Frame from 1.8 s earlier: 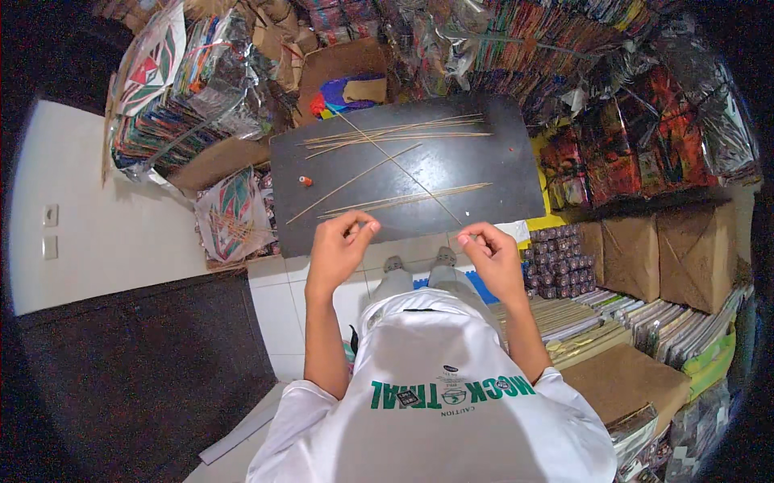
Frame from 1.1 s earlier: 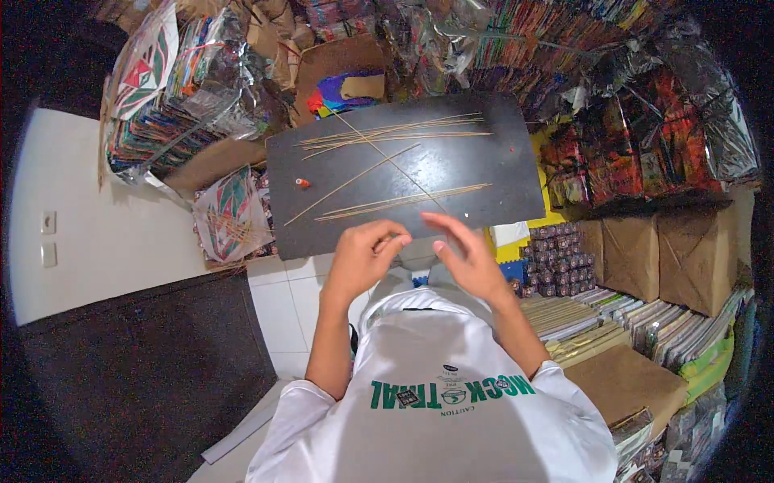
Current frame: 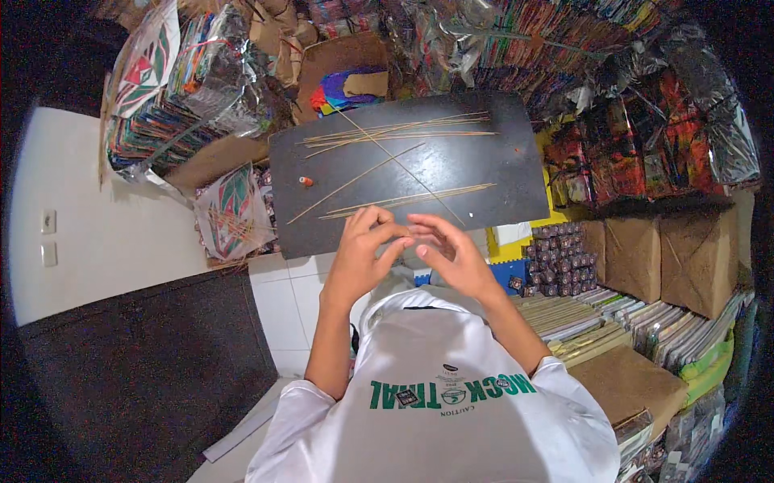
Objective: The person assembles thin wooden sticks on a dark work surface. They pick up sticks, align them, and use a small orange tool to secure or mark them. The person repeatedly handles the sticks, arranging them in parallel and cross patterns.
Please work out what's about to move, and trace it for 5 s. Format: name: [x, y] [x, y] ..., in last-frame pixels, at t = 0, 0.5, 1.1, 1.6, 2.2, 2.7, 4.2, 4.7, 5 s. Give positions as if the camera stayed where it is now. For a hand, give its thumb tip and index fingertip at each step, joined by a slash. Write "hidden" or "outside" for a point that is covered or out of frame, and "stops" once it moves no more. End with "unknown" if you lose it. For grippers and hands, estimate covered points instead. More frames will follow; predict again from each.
long thin bamboo stick: [394, 158] [394, 158] [394, 158] [394, 158] [390, 158] [392, 162] [357, 206] [332, 212] [348, 212]
thin bamboo stick: [354, 179] [354, 179] [354, 179] [354, 179] [354, 183] [356, 185] [391, 221] [355, 225] [378, 220]
piece of thin red thread: [414, 238] [413, 231] [409, 211] [406, 191] hidden hidden [410, 240] [409, 242] [398, 241]
left hand: [407, 246]/[403, 237] [404, 235]/[400, 227] [404, 215]/[401, 211] [394, 189]/[391, 187] [382, 169]/[378, 164] [385, 168]/[381, 167] [384, 234]/[386, 224] [359, 228]/[360, 222] [374, 231]/[377, 224]
right hand: [419, 244]/[412, 225] [420, 237]/[419, 234] [413, 222]/[412, 226] [414, 194]/[414, 198] [412, 185]/[412, 181] [418, 190]/[416, 182] [428, 256]/[430, 249] [447, 259]/[450, 255] [420, 263]/[420, 256]

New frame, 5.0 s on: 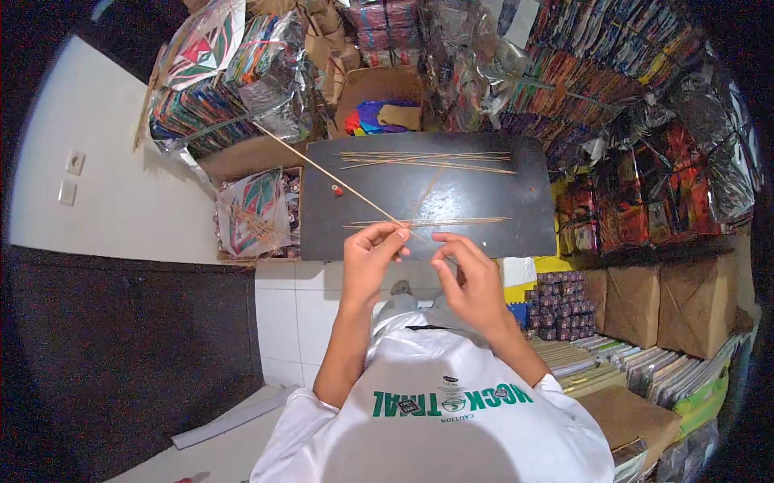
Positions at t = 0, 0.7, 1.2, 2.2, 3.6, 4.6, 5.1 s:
long thin bamboo stick: [382, 213] [395, 216] [395, 215] [391, 215] [382, 229] stops
thin bamboo stick: [408, 223] [422, 233] [424, 239] [422, 235] [418, 247] stops
left hand: [403, 233]/[405, 228] [416, 245]/[416, 237] [416, 249]/[415, 239] [413, 246]/[411, 238] [408, 260]/[409, 248] stops

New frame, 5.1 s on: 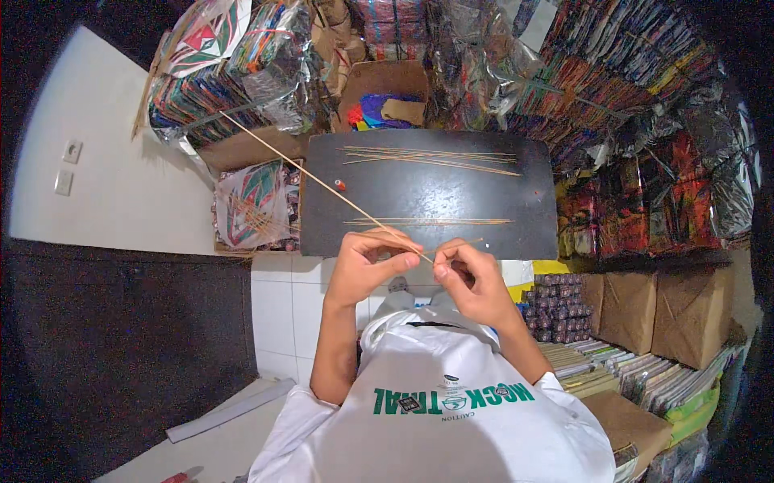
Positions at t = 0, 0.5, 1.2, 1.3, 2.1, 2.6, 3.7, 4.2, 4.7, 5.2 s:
long thin bamboo stick: [389, 231] [399, 232] [391, 224] [388, 220] [338, 207] [405, 215] [392, 205] [386, 212] [300, 200] [321, 190]
thin bamboo stick: [426, 251] [427, 252] [414, 242] [411, 239] [346, 202] [428, 220] [415, 220] [363, 240] [300, 213] [324, 202]
piece of thin red thread: [429, 260] [430, 262] [427, 254] [427, 253] [435, 229] [441, 234] [432, 236] [440, 224] [396, 226] hidden
left hand: [416, 264]/[415, 251] [418, 262]/[416, 253] [410, 249]/[411, 246] [408, 246]/[409, 243] [345, 214]/[348, 207] [423, 229]/[425, 224] [409, 227]/[410, 225] [394, 243]/[394, 240] [297, 206]/[302, 200] [320, 197]/[323, 186]
right hand: [437, 270]/[438, 266] [437, 270]/[436, 267] [440, 264]/[439, 263] [442, 263]/[442, 262] [526, 244]/[525, 245] [449, 249]/[455, 247] [456, 251]/[459, 244] [484, 214]/[487, 208] [497, 248]/[496, 246] [481, 251]/[483, 228]

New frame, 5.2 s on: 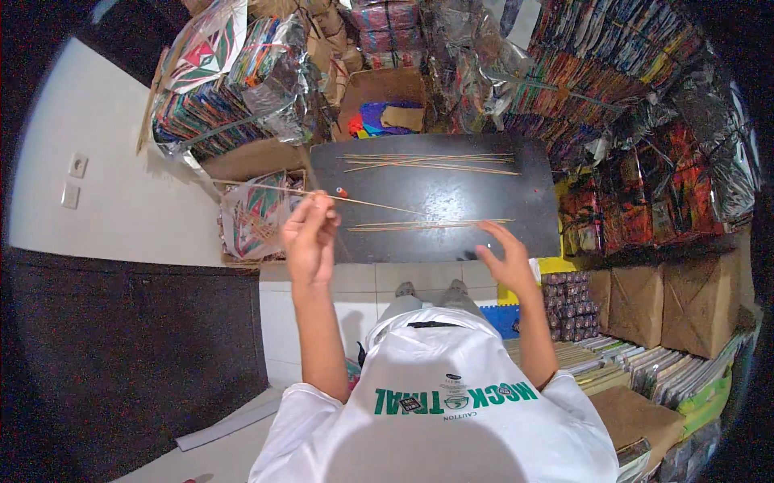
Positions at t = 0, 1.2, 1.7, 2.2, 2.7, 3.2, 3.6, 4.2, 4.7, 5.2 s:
long thin bamboo stick: [321, 196] [405, 219] [331, 217] [381, 209] [386, 211] [387, 222] [328, 219] [388, 217] [389, 222] [339, 231]
thin bamboo stick: [324, 208] [381, 243] [334, 219] [394, 213] [404, 219] [375, 244] [328, 221] [402, 222] [414, 239] [348, 235]
piece of thin red thread: hidden [441, 228] [429, 228] [425, 230] [421, 233] [444, 229] [418, 235] [422, 238] [426, 240] [426, 229]
left hand: [319, 203]/[322, 192] [419, 238]/[420, 233] [336, 224]/[340, 219] [385, 217]/[391, 212] [399, 222]/[403, 220] [410, 243]/[409, 236] [329, 225]/[333, 220] [398, 227]/[400, 220] [414, 244]/[415, 236] [350, 239]/[351, 236]
right hand: [482, 250]/[483, 227] [462, 214]/[440, 209] [525, 238]/[523, 239] [461, 242]/[459, 213] [434, 249]/[420, 248] [482, 217]/[471, 220] [516, 257]/[515, 256] [427, 257]/[414, 245] [432, 245]/[417, 247] [507, 227]/[503, 232]

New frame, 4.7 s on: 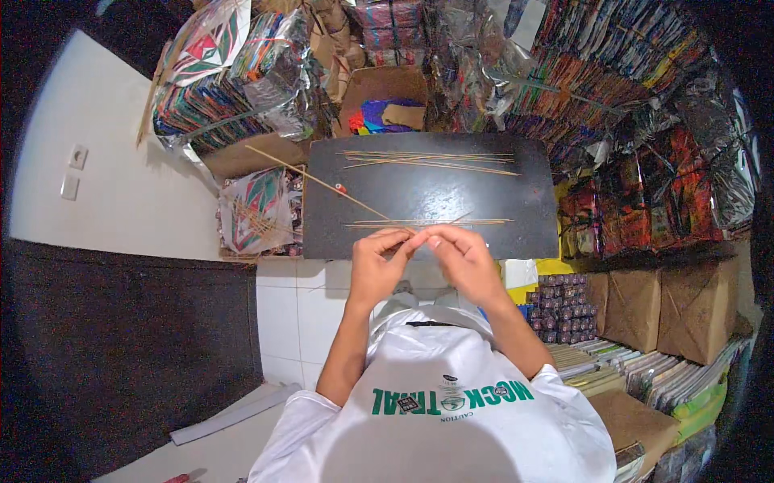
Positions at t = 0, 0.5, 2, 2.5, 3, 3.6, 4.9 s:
long thin bamboo stick: [387, 219] [337, 227] [388, 222] [331, 231] [276, 222] [396, 222] [260, 223]
thin bamboo stick: [412, 237] [346, 231] [412, 236] [340, 223] [321, 211] [404, 219] [285, 204]
piece of thin red thread: [424, 238] [424, 227] hidden [428, 224] [408, 234] hidden [392, 235]
left hand: [412, 242]/[413, 234] [347, 236]/[349, 232] [411, 240]/[411, 235] [337, 237]/[338, 231] [290, 226]/[290, 217] [397, 231]/[402, 226] [259, 225]/[261, 218]
right hand: [430, 243]/[415, 244] [506, 227]/[501, 232] [433, 255]/[422, 258] [537, 215]/[530, 218] [535, 254]/[534, 248] [428, 261]/[417, 234] [536, 257]/[531, 258]

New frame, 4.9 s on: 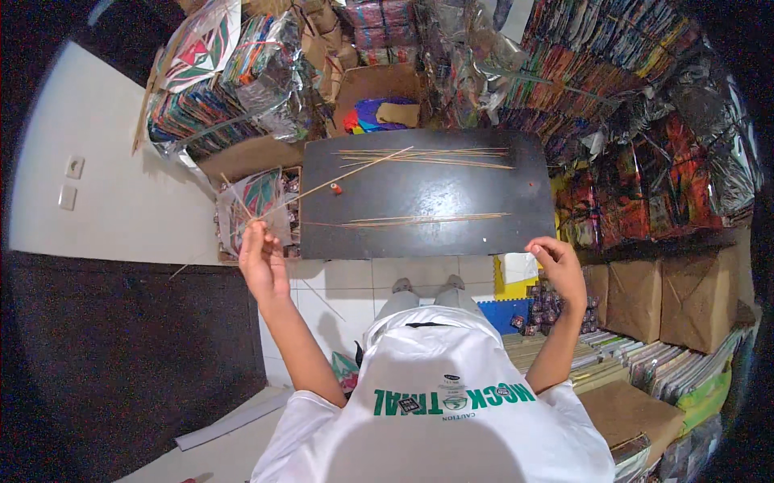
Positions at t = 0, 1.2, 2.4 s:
long thin bamboo stick: [256, 225] [390, 221] [285, 223]
thin bamboo stick: [281, 205] [406, 228] [283, 214]
piece of thin red thread: [387, 232] [417, 248] [392, 251]
left hand: [255, 227]/[258, 220] [403, 235]/[405, 230] [282, 229]/[283, 222]
right hand: [533, 250]/[528, 251] [421, 267]/[409, 270] [546, 268]/[543, 271]

